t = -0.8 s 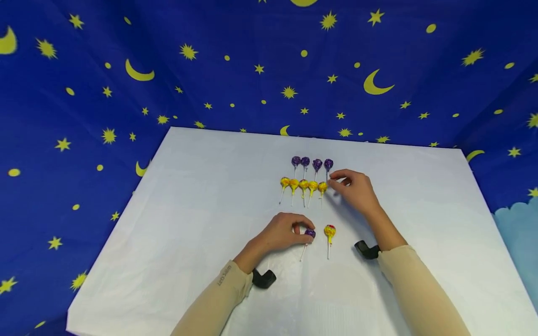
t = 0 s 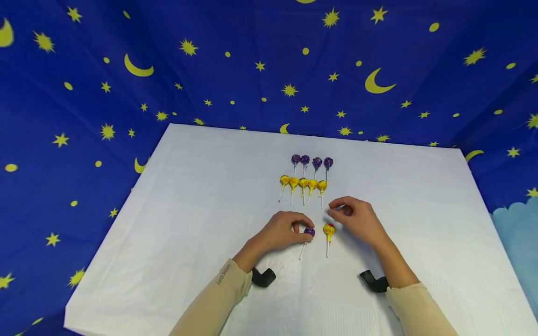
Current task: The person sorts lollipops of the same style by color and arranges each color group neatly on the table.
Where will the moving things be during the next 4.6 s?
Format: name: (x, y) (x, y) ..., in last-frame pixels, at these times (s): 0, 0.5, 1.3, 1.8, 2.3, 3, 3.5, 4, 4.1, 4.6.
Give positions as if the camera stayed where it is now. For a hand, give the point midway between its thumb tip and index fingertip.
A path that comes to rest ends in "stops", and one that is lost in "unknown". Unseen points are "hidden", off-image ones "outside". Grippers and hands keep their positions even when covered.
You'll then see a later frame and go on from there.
purple lollipop: (309, 232) (310, 233) (309, 234) (310, 233) (310, 231) (304, 209) (300, 204) (298, 199) (297, 196) (295, 189)
left hand: (311, 234) (311, 234) (311, 235) (312, 234) (312, 231) (305, 210) (301, 204) (298, 199) (298, 197) (295, 189)
right hand: (327, 209) (326, 220) (326, 230) stops

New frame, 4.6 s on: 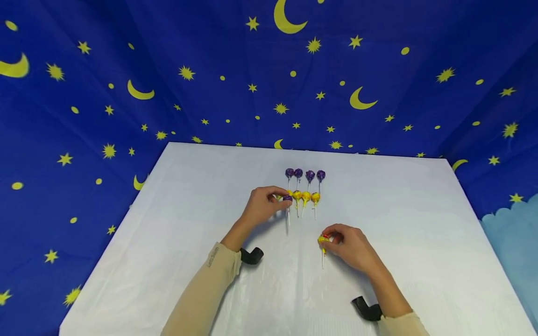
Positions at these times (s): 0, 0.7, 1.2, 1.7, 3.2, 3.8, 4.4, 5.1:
purple lollipop: (288, 200) (284, 193) (280, 187) (281, 183) (280, 173) stops
left hand: (288, 199) (284, 192) (280, 186) (282, 182) (280, 171) stops

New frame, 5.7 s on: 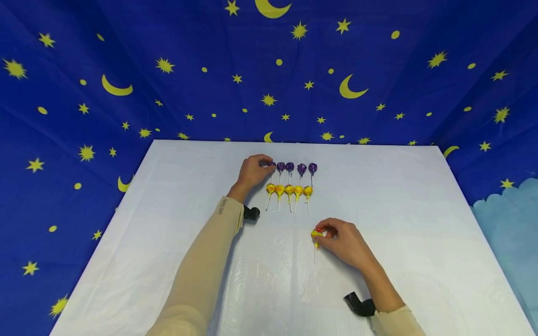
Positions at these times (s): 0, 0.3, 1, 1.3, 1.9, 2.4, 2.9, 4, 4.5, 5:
yellow lollipop: (316, 234) (316, 234) (316, 234) (316, 233) (315, 228) (318, 224) (318, 220) (318, 213) (319, 209) (318, 202)
right hand: (314, 235) (314, 235) (313, 235) (313, 235) (312, 229) (315, 225) (315, 220) (315, 212) (316, 208) (316, 201)

